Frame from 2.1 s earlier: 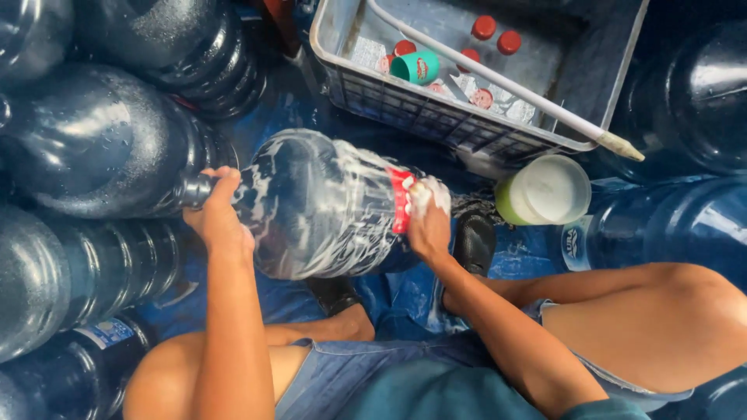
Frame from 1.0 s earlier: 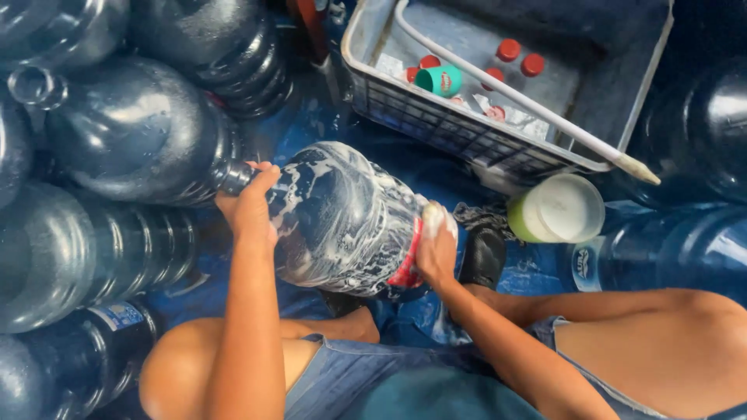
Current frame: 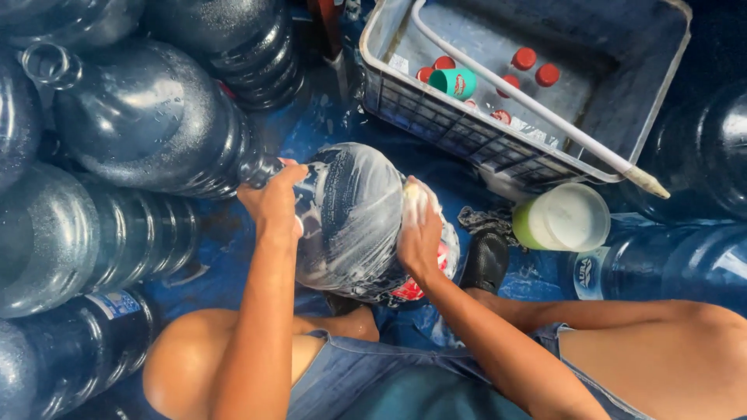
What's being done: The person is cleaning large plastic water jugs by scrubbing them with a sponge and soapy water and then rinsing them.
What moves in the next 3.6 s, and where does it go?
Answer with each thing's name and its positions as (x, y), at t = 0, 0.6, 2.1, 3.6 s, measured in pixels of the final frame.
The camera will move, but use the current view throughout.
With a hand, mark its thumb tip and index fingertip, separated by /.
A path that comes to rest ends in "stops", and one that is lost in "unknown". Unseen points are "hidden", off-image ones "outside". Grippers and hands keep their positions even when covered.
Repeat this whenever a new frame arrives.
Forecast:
large clear water jug with red label: (360, 224) (365, 216) (345, 218) (336, 225)
soapy yellow sponge: (416, 201) (418, 175) (398, 185) (383, 249)
left hand: (311, 163)/(279, 163) (320, 198)/(302, 177) (272, 177)/(246, 173) (263, 165)/(222, 178)
right hand: (413, 205)/(407, 186) (410, 180)/(407, 167) (396, 189)/(389, 171) (365, 265)/(361, 241)

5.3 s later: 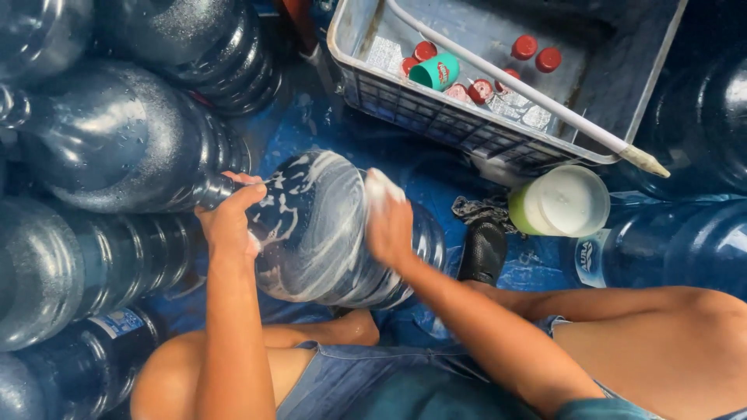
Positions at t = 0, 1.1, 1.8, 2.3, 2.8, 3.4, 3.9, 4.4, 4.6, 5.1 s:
large clear water jug with red label: (330, 231) (326, 228) (330, 227) (335, 227) (332, 224) (324, 222) (323, 224) (313, 211) (322, 207) (329, 203)
soapy yellow sponge: (381, 189) (400, 224) (395, 256) (384, 211) (359, 154) (406, 183) (415, 212) (412, 193) (418, 222) (422, 208)
left hand: (267, 187)/(241, 183) (251, 185)/(220, 182) (245, 185)/(221, 183) (268, 182)/(241, 174) (261, 181)/(236, 179) (239, 177)/(209, 178) (243, 183)/(218, 178) (233, 159)/(192, 190) (238, 160)/(213, 183) (246, 174)/(226, 169)
right hand: (369, 199)/(371, 185) (386, 240)/(384, 217) (382, 270)/(378, 247) (376, 232)/(376, 194) (356, 165)/(347, 162) (406, 195)/(394, 174) (405, 231)/(403, 210) (407, 211)/(406, 190) (411, 233)/(410, 211) (408, 226)/(412, 195)

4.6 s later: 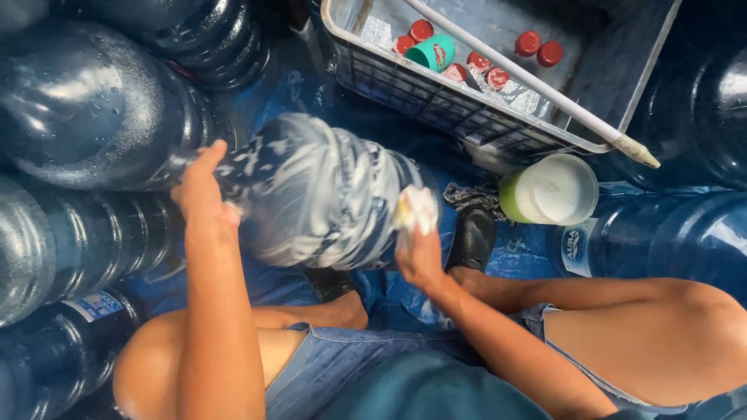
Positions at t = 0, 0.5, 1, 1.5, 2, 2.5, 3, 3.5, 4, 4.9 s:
large clear water jug with red label: (315, 194) (323, 189) (313, 190) (327, 209) (317, 219) (332, 213) (316, 214) (325, 218) (308, 211) (325, 217)
soapy yellow sponge: (413, 210) (417, 196) (394, 149) (399, 173) (401, 198) (375, 165) (389, 185) (405, 188) (406, 190) (388, 195)
left hand: (228, 142)/(201, 167) (236, 157)/(215, 152) (219, 165)/(199, 166) (253, 184)/(232, 163) (238, 150)/(193, 170) (255, 191)/(226, 168) (235, 158)/(200, 162) (244, 177)/(216, 170) (213, 159)/(176, 178) (238, 170)/(208, 159)
right hand: (405, 221)/(405, 199) (402, 214)/(408, 183) (392, 156)/(391, 139) (388, 173)/(385, 160) (395, 203)/(388, 188) (364, 162)/(354, 150) (387, 191)/(375, 185) (399, 186)/(392, 176) (396, 190)/(391, 180) (376, 217)/(377, 179)

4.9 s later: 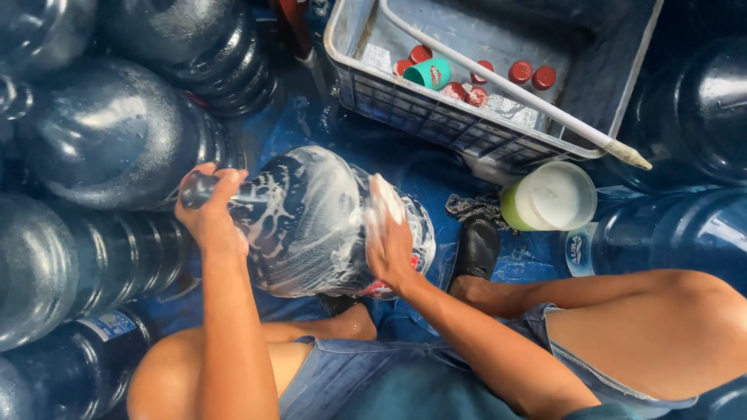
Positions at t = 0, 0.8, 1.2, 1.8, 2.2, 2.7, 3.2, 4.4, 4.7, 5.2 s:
large clear water jug with red label: (323, 224) (307, 224) (313, 219) (314, 219) (304, 218) (304, 221) (319, 210) (311, 216) (315, 218) (317, 207)
soapy yellow sponge: (383, 201) (409, 234) (367, 178) (358, 164) (401, 245) (378, 196) (353, 167) (413, 202) (381, 172) (411, 235)
left hand: (239, 179)/(211, 170) (200, 186)/(167, 198) (229, 188)/(198, 180) (223, 181)/(192, 185) (194, 190)/(165, 199) (204, 184)/(174, 187) (246, 201)/(212, 173) (219, 179)/(185, 180) (220, 180)/(187, 180) (193, 191)/(180, 214)
right hand: (372, 222)/(373, 186) (392, 248)/(405, 217) (359, 177)/(357, 159) (354, 167)/(347, 170) (389, 256)/(404, 222) (370, 204)/(367, 177) (343, 180)/(342, 149) (405, 211)/(401, 187) (383, 171)/(380, 179) (403, 248)/(404, 220)

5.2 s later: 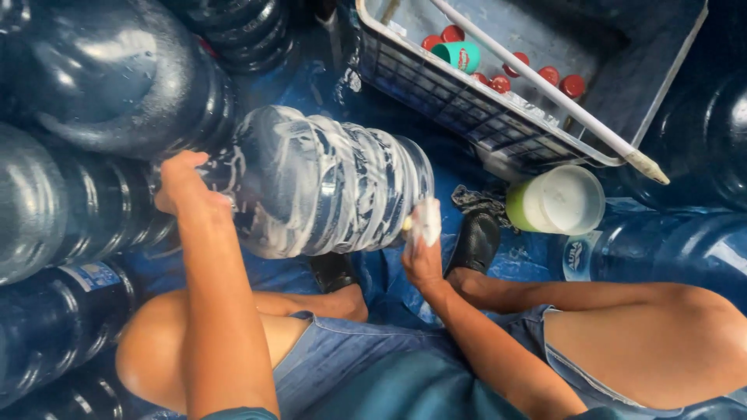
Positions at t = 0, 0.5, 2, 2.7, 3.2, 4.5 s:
large clear water jug with red label: (324, 183) (375, 179) (453, 181) (450, 186) (415, 175) (379, 187)
soapy yellow sponge: (420, 222) hidden (411, 211) (402, 165) (464, 231) (483, 185)
left hand: (198, 151)/(181, 174) (188, 147)/(162, 129) (386, 151)/(385, 112) (374, 153)/(381, 114) (334, 140)/(338, 100) (330, 133)/(342, 87)
right hand: (410, 234)/(416, 205) (505, 150)/(478, 152) (414, 243)/(392, 187) (392, 213)/(387, 142) (435, 259)/(427, 209) (451, 211)/(456, 151)

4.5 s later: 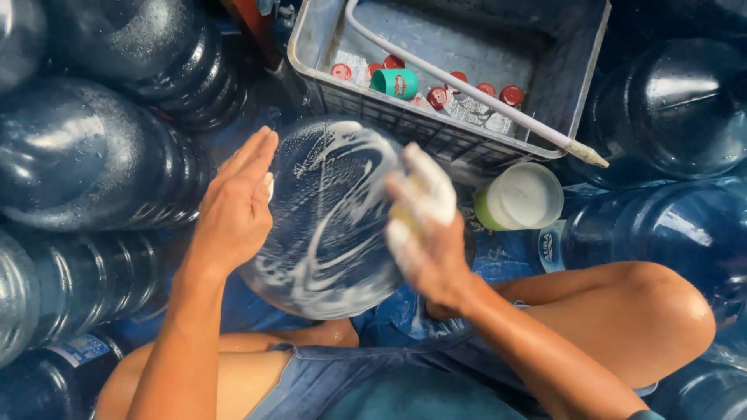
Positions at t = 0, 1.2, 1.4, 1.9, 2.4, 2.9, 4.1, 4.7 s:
large clear water jug with red label: (327, 218) (320, 238) (308, 231) (303, 224) (303, 222) (307, 225) (302, 220) (299, 223)
soapy yellow sponge: (416, 204) (426, 226) (390, 282) (404, 241) (405, 216) (379, 285) (370, 287) (366, 280)
left hand: (270, 176)/(276, 133) (371, 213)/(379, 164) (368, 222)/(371, 166) (367, 237)/(381, 181) (356, 249)/(378, 210) (346, 251)/(372, 213) (330, 237)/(352, 208) (326, 236)/(344, 208)
right hand: (389, 233)/(387, 176) (408, 243)/(413, 198) (377, 293)/(373, 251) (391, 250)/(402, 204) (391, 235)/(392, 190) (368, 302)/(361, 265) (356, 305)/(341, 269) (356, 292)/(345, 260)

